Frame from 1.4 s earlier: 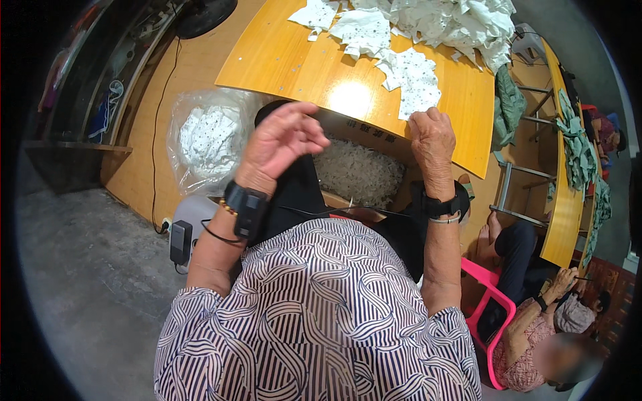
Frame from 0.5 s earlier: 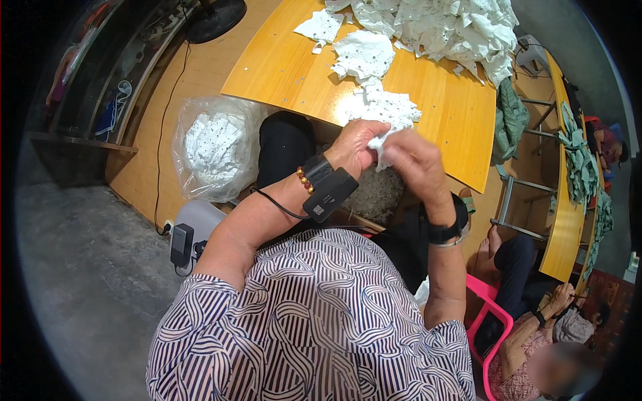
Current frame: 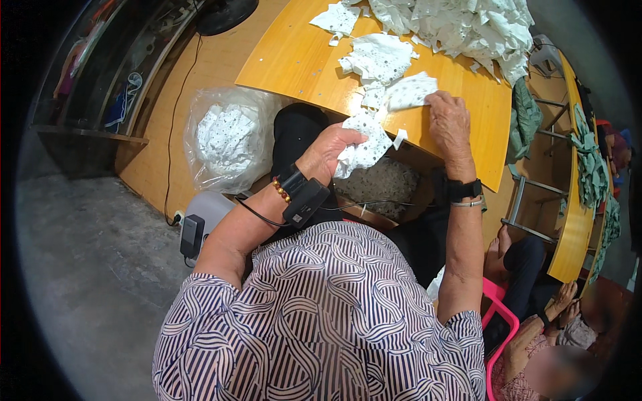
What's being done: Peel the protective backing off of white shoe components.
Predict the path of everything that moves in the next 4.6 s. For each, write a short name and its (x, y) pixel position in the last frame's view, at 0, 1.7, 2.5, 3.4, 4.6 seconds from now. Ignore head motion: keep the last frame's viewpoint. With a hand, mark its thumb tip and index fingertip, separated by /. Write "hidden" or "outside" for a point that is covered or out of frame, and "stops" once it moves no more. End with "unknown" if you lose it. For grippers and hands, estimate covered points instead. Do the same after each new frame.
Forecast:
white speckled shoe component: (363, 143) (365, 184) (345, 179) (348, 180) (363, 162)
white speckled shoe component: (411, 91) (446, 90) stops
left hand: (367, 137)/(378, 126) (375, 180)/(391, 163) (359, 171)/(365, 163) (357, 168)/(367, 167) (340, 139)/(365, 138)
right hand: (433, 107)/(427, 101) (385, 166)/(391, 151) (379, 172)/(377, 169) (379, 170)/(383, 164) (385, 154)/(380, 148)

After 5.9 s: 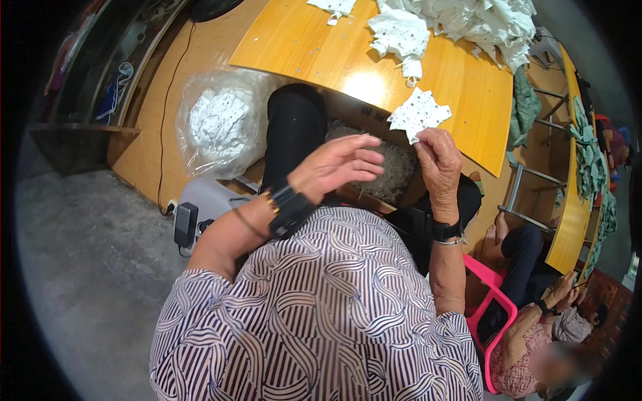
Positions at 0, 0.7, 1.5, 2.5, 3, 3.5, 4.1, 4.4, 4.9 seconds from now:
white speckled shoe component: (418, 113) (368, 149) (373, 151) (378, 163) (365, 146) (366, 154) (360, 139) (349, 134) (288, 114)
left hand: (359, 136)/(374, 140) (367, 143)/(375, 135) (358, 139)/(364, 137) (364, 151)/(379, 149) (355, 148)/(365, 128) (358, 154)/(369, 137) (352, 143)/(360, 124) (337, 136)/(343, 114) (275, 116)/(276, 94)
right hand: (419, 144)/(422, 138) (399, 159)/(400, 155) (394, 156)/(391, 159) (401, 142)/(397, 126) (391, 154)/(390, 121) (393, 152)/(389, 118) (389, 159)/(389, 120) (390, 152)/(387, 117) (397, 135)/(393, 111)

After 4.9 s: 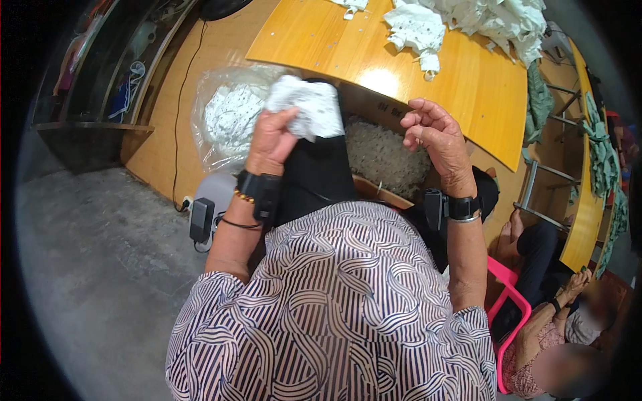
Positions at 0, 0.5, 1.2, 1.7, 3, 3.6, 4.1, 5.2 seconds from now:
white speckled shoe component: (306, 107) (237, 109) hidden hidden hidden hidden hidden hidden
white speckled shoe component: (415, 28) (415, 28) (414, 33) (408, 30) (484, 39) (498, 62) (399, 101) (384, 122)
left hand: (293, 109)/(293, 87) (238, 128)/(242, 129) (323, 94)/(337, 84) (361, 95)/(376, 88) (420, 50)/(414, 42) (425, 59)/(434, 50) (399, 89)/(405, 87) (378, 109)/(392, 99)
right hand: (417, 128)/(412, 103) (433, 66)/(440, 63) (438, 49)/(438, 43) (425, 44)/(425, 41) (512, 43)/(504, 38) (511, 60)/(506, 50) (422, 99)/(421, 92) (413, 122)/(402, 119)

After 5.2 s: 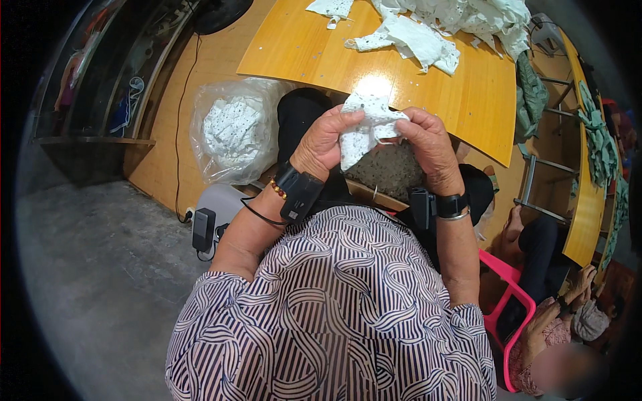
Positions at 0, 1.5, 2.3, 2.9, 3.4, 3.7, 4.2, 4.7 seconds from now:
white speckled shoe component: (367, 126) (359, 132) (382, 137) (385, 145) (383, 147) (374, 148) (359, 145) (218, 123)
left hand: (362, 114)/(376, 103) (352, 106)/(366, 103) (359, 142)/(365, 131) (367, 138)/(381, 139) (366, 147)/(375, 148) (368, 160)/(377, 144) (355, 160)/(367, 138) (224, 133)/(221, 129)
right hand: (398, 124)/(388, 122) (397, 159)/(405, 151) (415, 124)/(409, 114) (413, 128)/(407, 122) (408, 136)/(401, 127) (405, 141)/(398, 127) (394, 137)/(387, 123) (405, 108)/(399, 98)

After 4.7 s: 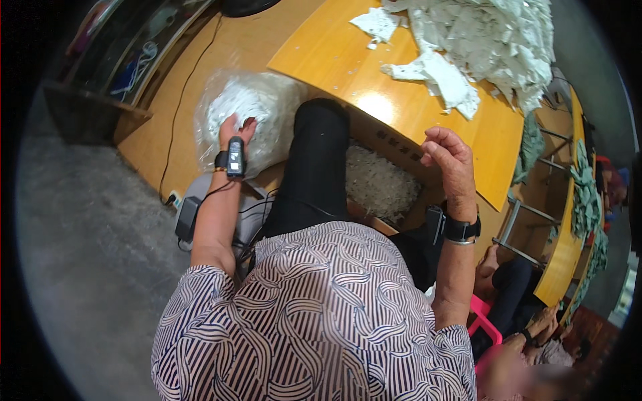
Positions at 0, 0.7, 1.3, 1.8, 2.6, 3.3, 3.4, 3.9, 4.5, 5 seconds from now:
white speckled shoe component: (449, 83) (458, 87) (472, 95) (455, 119) (351, 82) (329, 132) (337, 132) (385, 151) (379, 163) (368, 156)
white speckled shoe component: hidden hidden hidden hidden (433, 104) (455, 85) (454, 85) (459, 96) stops
left hand: (241, 118)/(238, 112) (307, 108)/(319, 98) (412, 124)/(425, 120) (415, 115)/(416, 102) (340, 72)/(342, 62) (330, 124)/(337, 113) (336, 127)/(345, 115) (384, 150)/(397, 125) (393, 162)/(399, 153) (372, 132)/(381, 141)
right hand: (431, 145)/(427, 134) (471, 97)/(472, 99) (487, 93)/(484, 91) (485, 105)/(475, 97) (445, 116)/(442, 105) (472, 98)/(474, 87) (467, 96)/(472, 82) (411, 152)/(402, 149) (398, 150)/(393, 151) (390, 176)/(386, 173)

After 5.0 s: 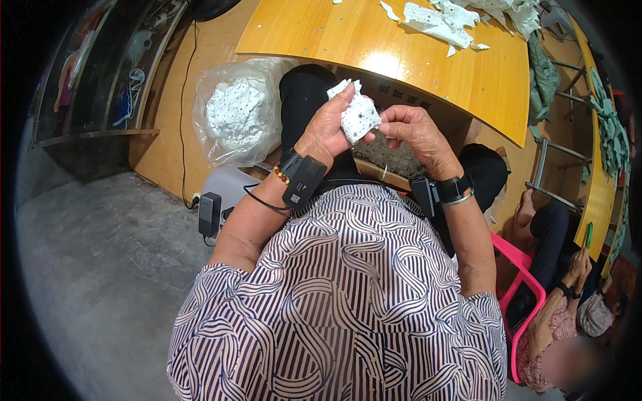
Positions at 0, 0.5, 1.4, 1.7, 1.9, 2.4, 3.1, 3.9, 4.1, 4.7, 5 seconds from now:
white speckled shoe component: (356, 113) (363, 130) (376, 110) (372, 108) (382, 113) (401, 122) (345, 100) (230, 106) hidden hidden hidden
white speckled shoe component: (434, 24) (434, 24) (434, 24) (434, 24) (434, 24) (434, 24) (434, 24) (434, 24) (427, 26) (382, 63) (376, 74)
narrow white fabric scrap: (459, 14) (459, 14) (459, 14) (459, 14) (459, 14) (459, 14) (459, 14) (459, 14) (459, 14) (459, 14) (421, 44)
left hand: (349, 87)/(364, 94) (371, 127)/(378, 118) (357, 114)/(353, 87) (353, 116)/(350, 78) (360, 123)/(371, 86) (373, 122)/(388, 124) (319, 104)/(327, 77) (251, 112)/(256, 112) (270, 85)/(281, 73) (389, 70)/(401, 75) (360, 75)/(368, 71)
right hand: (382, 127)/(379, 125) (398, 122)/(401, 112) (405, 118)/(404, 113) (403, 112)/(397, 104) (405, 103)/(391, 97) (408, 121)/(396, 94) (377, 131)/(367, 101) (454, 55)/(453, 44) (445, 45)/(444, 43) (399, 100)/(399, 93) (436, 63)/(436, 61)

